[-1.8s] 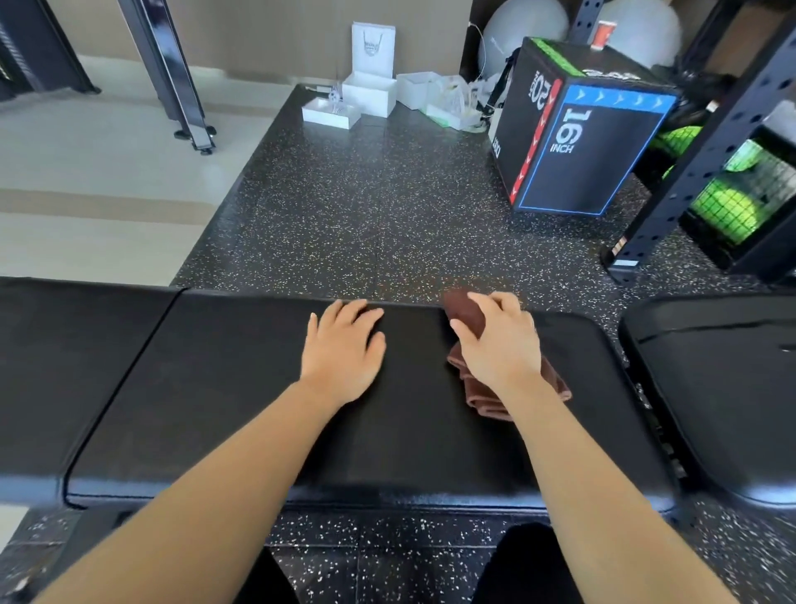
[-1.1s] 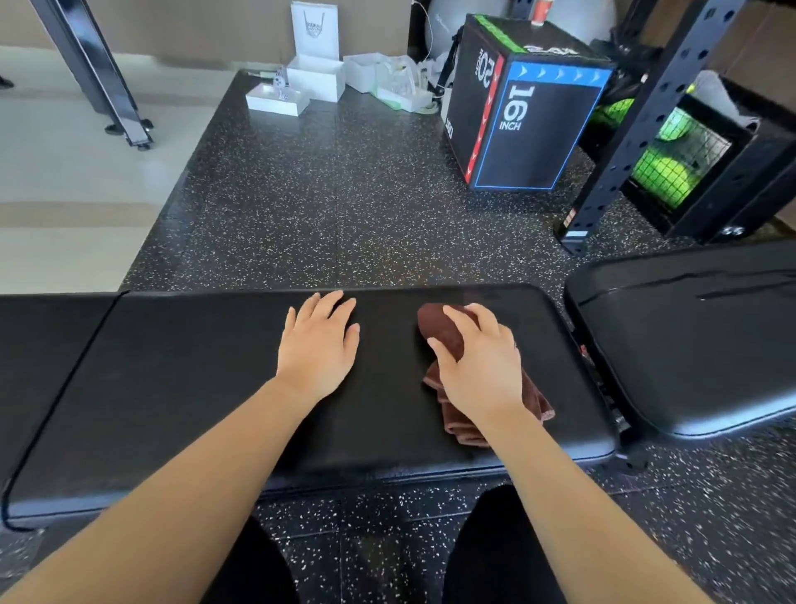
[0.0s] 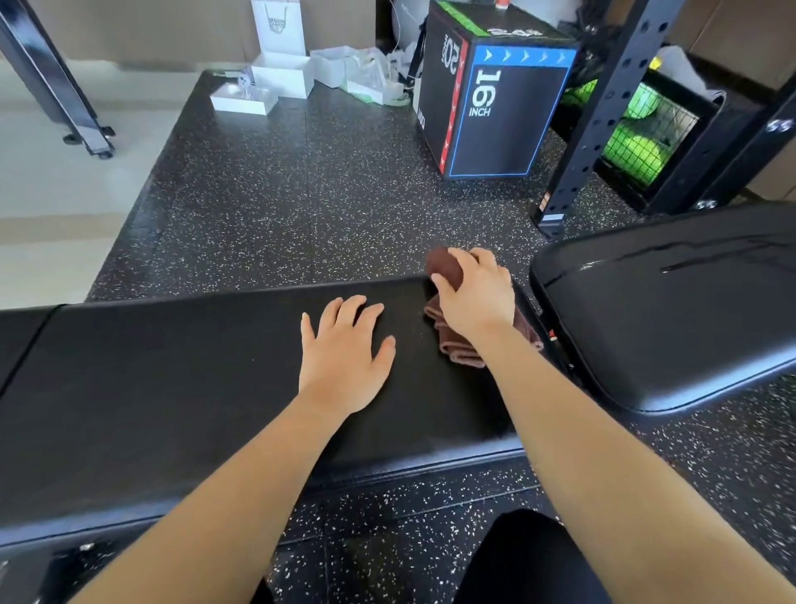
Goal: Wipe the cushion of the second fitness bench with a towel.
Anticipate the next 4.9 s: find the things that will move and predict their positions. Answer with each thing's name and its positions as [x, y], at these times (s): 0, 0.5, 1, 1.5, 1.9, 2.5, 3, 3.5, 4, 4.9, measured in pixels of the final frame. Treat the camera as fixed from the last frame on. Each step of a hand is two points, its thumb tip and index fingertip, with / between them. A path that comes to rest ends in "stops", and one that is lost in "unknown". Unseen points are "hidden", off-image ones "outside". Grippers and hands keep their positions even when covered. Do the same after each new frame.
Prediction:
brown towel: [465, 311] [489, 351] [490, 418] [537, 430] [540, 409] [500, 309] [498, 296] [480, 286] [428, 293] [575, 254]
left hand: [388, 335]/[379, 302] [388, 336]/[379, 303] [387, 335]/[377, 304] [386, 336]/[378, 305] [386, 336]/[377, 305] [421, 293]/[412, 272] [420, 295]/[410, 280] [418, 295]/[403, 282] [370, 295]/[333, 283] [510, 283]/[483, 268]
right hand: [439, 274]/[453, 250] [458, 309]/[473, 282] [461, 379]/[478, 345] [523, 401]/[547, 367] [518, 367]/[531, 334] [474, 274]/[487, 249] [475, 271]/[486, 251] [452, 258]/[463, 247] [389, 266]/[398, 263] [527, 235]/[532, 228]

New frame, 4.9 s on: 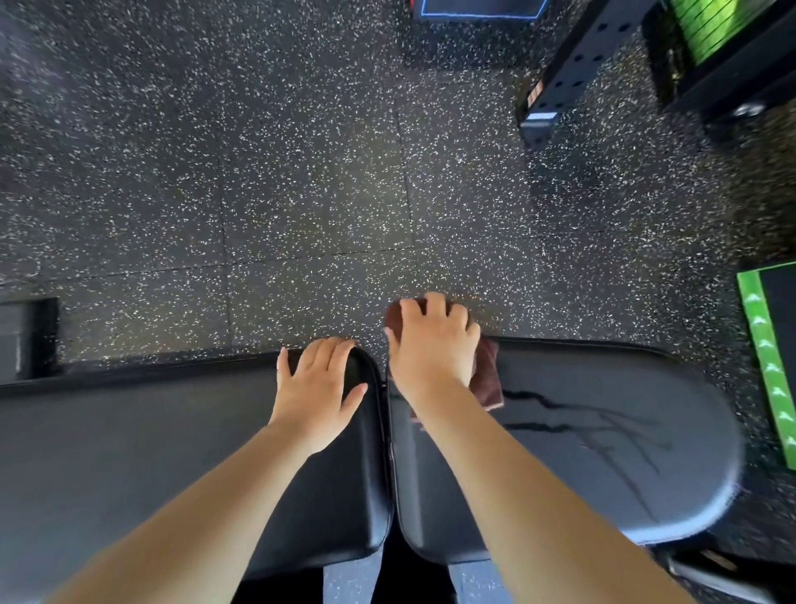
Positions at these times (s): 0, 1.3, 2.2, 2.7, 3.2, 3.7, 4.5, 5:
brown towel: [438, 361] [641, 383] [715, 433] [719, 420] [706, 463] [558, 451] [439, 509] [458, 498]
left hand: [362, 379]/[347, 338] [491, 367]/[480, 321] [603, 378]/[569, 332] [597, 378]/[562, 335] [535, 380]/[526, 331] [410, 416]/[406, 364] [338, 459]/[337, 406] [352, 471]/[335, 421]
right hand: [390, 327]/[408, 302] [607, 333]/[628, 305] [696, 396]/[725, 364] [715, 361]/[730, 331] [649, 440]/[683, 398] [489, 438]/[511, 385] [388, 533]/[384, 472] [398, 494]/[401, 447]

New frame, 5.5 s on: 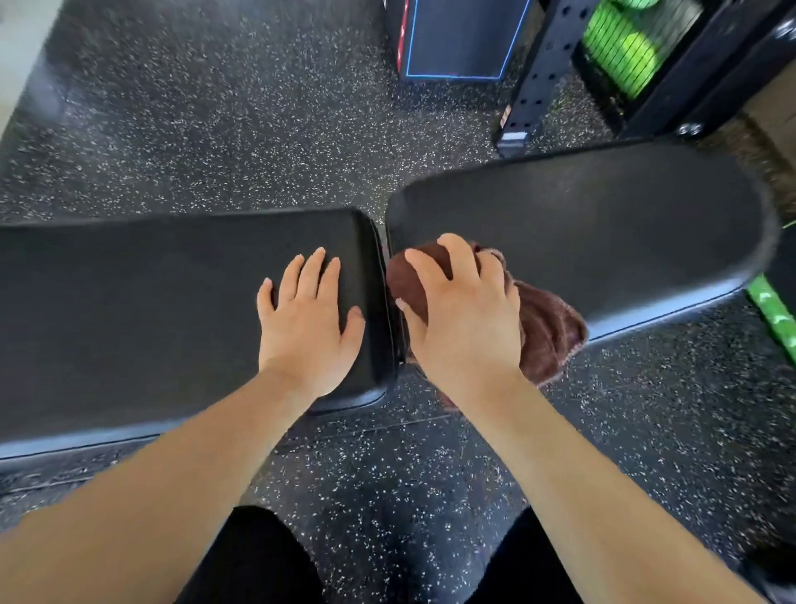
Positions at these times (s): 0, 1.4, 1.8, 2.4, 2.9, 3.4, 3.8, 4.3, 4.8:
brown towel: [483, 318] [585, 317] [674, 288] [692, 281] [505, 354] [496, 342] [476, 358] [453, 426] hidden
left hand: [350, 306]/[329, 258] [482, 305]/[479, 261] [482, 307]/[483, 264] [482, 310]/[483, 263] [386, 334]/[396, 290] [345, 336]/[339, 287] [346, 337]/[338, 288] [308, 384]/[312, 327] unknown
right hand: [404, 297]/[412, 250] [557, 282]/[584, 238] [669, 247]/[709, 199] [703, 232]/[749, 190] [461, 354]/[490, 311] [458, 298]/[481, 253] [441, 343]/[458, 300] [419, 379]/[438, 333] unknown

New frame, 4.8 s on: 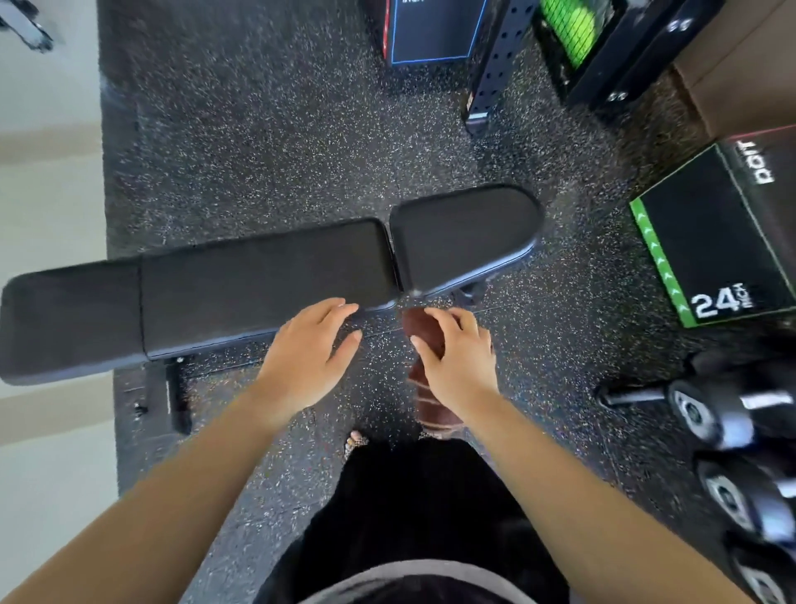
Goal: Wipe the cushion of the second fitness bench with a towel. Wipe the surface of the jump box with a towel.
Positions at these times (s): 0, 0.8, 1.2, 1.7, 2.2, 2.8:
brown towel: [435, 370] [706, 369] outside outside outside outside
left hand: [356, 331]/[354, 303] [658, 302]/[654, 275] outside outside outside outside
right hand: [416, 334]/[427, 307] [722, 326]/[735, 308] outside outside outside outside

